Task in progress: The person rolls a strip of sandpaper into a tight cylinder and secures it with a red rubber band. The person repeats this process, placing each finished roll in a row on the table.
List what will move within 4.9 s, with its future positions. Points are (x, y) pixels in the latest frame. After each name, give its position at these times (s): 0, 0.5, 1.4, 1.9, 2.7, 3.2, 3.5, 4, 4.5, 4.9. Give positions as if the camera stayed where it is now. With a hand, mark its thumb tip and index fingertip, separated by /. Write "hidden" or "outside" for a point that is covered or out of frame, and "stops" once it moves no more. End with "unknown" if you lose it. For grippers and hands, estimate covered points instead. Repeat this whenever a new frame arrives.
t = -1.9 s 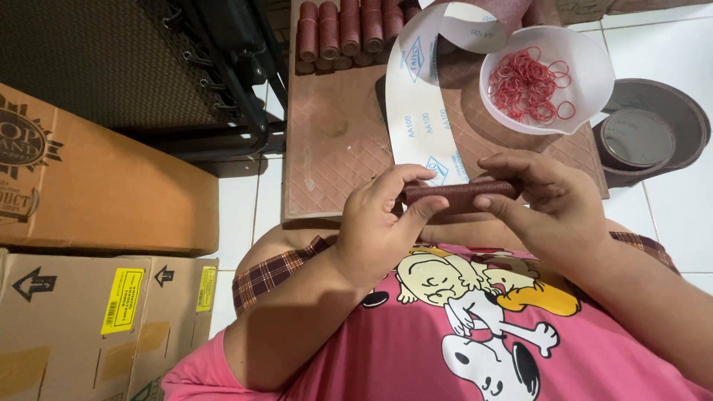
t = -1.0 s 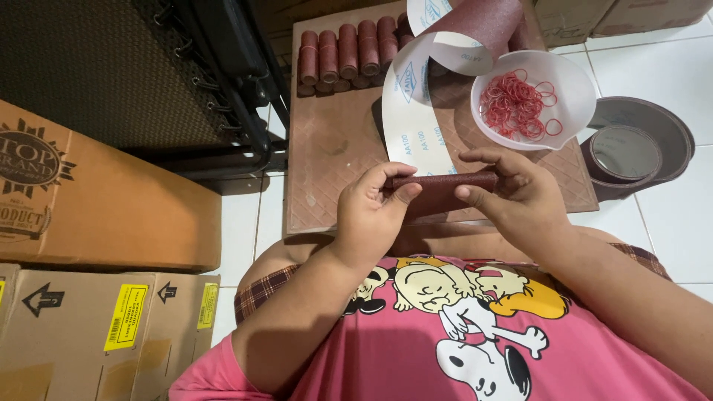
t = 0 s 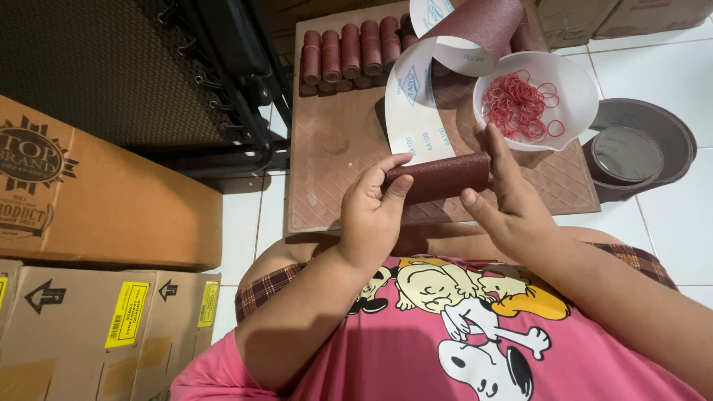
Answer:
left hand: (407, 176)/(410, 154) (403, 178)/(403, 153) (422, 188)/(420, 173) (421, 182)/(423, 172) (410, 176)/(399, 144) (421, 189)/(405, 152) (424, 189)/(414, 165) (426, 190)/(417, 147) (420, 189)/(414, 147) (423, 188)/(418, 169)
right hand: (466, 194)/(493, 124) (463, 195)/(478, 131) (485, 167)/(480, 141) (479, 178)/(485, 147) (462, 185)/(470, 130) (473, 181)/(478, 146) (470, 183)/(476, 143) (474, 181)/(480, 148) (465, 176)/(466, 145) (470, 173)/(469, 148)

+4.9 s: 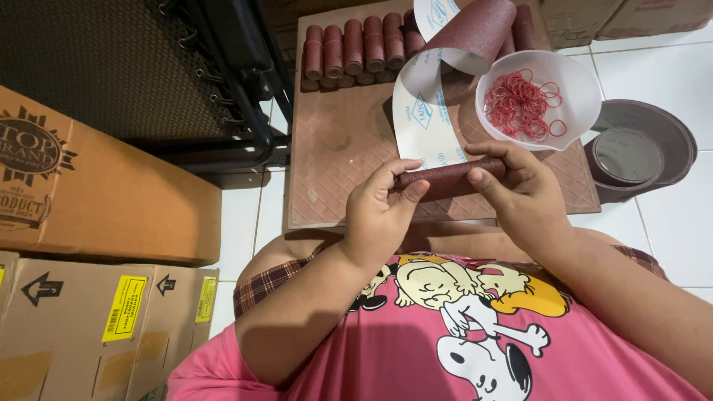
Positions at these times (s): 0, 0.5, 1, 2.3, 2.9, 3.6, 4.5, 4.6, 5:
maroon sandpaper strip with white printed backing: (449, 179) (454, 178) (458, 177) (449, 178) (443, 179) (448, 177) (440, 172) stops
left hand: (426, 186)/(421, 166) (436, 188)/(422, 161) (434, 181)/(425, 165) (429, 187)/(418, 163) (420, 176)/(417, 169) (424, 183)/(415, 172) (411, 176)/(401, 143) (406, 174)/(396, 142) (407, 177)/(395, 141)
right hand: (473, 171)/(472, 145) (477, 177)/(483, 145) (486, 164)/(488, 151) (470, 181)/(475, 148) (462, 193)/(475, 137) (480, 168)/(480, 175) (477, 172)/(472, 142) (476, 182)/(489, 128) (467, 178)/(472, 140)

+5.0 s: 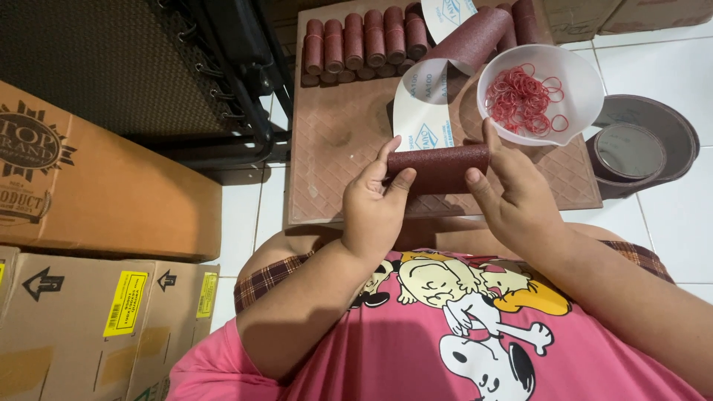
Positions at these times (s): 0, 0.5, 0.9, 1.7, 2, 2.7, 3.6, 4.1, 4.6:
left hand: (408, 173)/(395, 136) (406, 171)/(394, 136) (422, 177)/(414, 147) (434, 184)/(420, 153) (421, 174)/(408, 142) (408, 174)/(397, 141) (428, 182)/(415, 164) (433, 187)/(418, 154) (428, 183)/(419, 169)
right hand: (469, 174)/(474, 135) (462, 178)/(495, 112) (485, 164)/(486, 138) (478, 171)/(484, 139) (472, 179)/(484, 120) (458, 187)/(473, 126) (464, 188)/(474, 138) (475, 173)/(478, 151) (471, 182)/(476, 147)

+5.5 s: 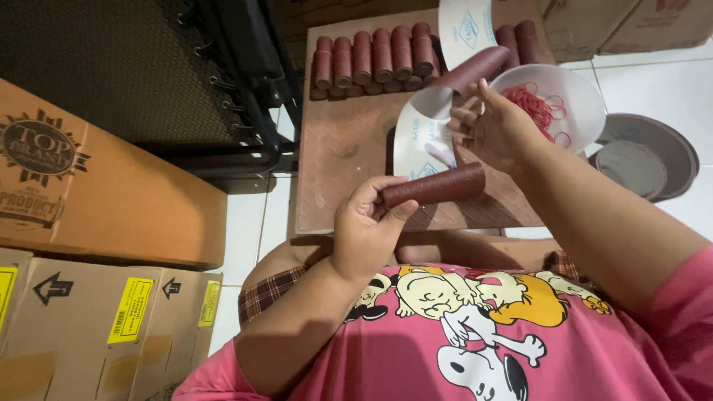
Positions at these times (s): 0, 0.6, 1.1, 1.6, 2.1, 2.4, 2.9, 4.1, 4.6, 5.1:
maroon sandpaper strip with white printed backing: (435, 186) (434, 218) (426, 215) (409, 185) (428, 190) (435, 188) (433, 189) (439, 176) (440, 178) (435, 181)
left hand: (417, 200)/(405, 178) (413, 229)/(409, 211) (406, 221)/(404, 202) (393, 193)/(385, 171) (406, 195)/(399, 171) (404, 192)/(386, 159) (404, 191)/(397, 155) (424, 191)/(404, 162) (433, 201)/(393, 145) (412, 188)/(403, 154)
right hand: (485, 79)/(472, 87) (433, 50)/(452, 7) (377, 87)/(364, 64) (417, 140)/(411, 137) (454, 187)/(447, 159) (464, 177)/(456, 155) (460, 178)/(452, 161) (461, 171)/(461, 158) (462, 172)/(461, 152) (453, 170)/(451, 152)

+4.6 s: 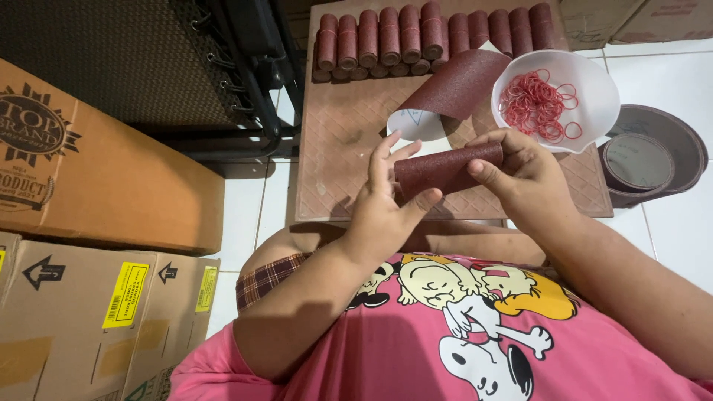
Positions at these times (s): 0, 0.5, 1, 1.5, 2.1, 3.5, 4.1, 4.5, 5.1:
left hand: (440, 194)/(399, 134) (418, 179)/(409, 143) (437, 188)/(417, 153) (430, 182)/(419, 160) (417, 166)/(401, 153) (420, 169)/(406, 151) (418, 170)/(408, 151) (426, 175)/(405, 144) (426, 179)/(397, 135)
right hand: (469, 164)/(470, 143) (460, 162)/(459, 142) (461, 154)/(456, 158) (462, 176)/(465, 144) (457, 170)/(464, 125) (468, 165)/(465, 129) (467, 171)/(467, 123) (467, 156)/(464, 133) (472, 154)/(468, 135)

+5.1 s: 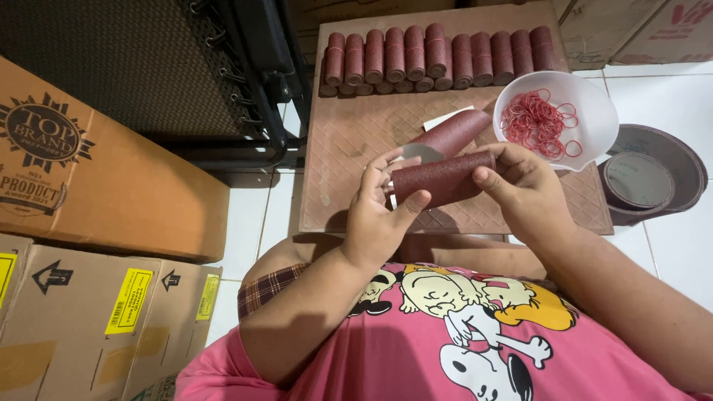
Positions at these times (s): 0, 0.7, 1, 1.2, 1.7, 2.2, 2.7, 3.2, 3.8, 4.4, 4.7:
maroon sandpaper strip with white printed backing: (442, 179) (437, 181) (435, 181) (435, 180) (436, 185) (435, 185) (433, 182) (424, 183) (436, 189) (440, 188) (432, 184)
left hand: (430, 193)/(402, 151) (420, 185)/(408, 160) (422, 187)/(408, 162) (420, 186)/(405, 165) (430, 193)/(410, 163) (434, 194)/(406, 153) (425, 188)/(399, 153) (421, 189)/(388, 151) (439, 211)/(406, 167) (437, 209)/(405, 163) (425, 204)/(397, 176)
right hand: (475, 170)/(471, 152) (471, 180)/(475, 125) (456, 188)/(474, 119) (452, 189)/(462, 130) (470, 174)/(470, 151) (467, 180)/(476, 140) (464, 185)/(470, 147) (444, 201)/(474, 124) (476, 172)/(464, 161) (474, 181)/(471, 155) (460, 196)/(465, 145)

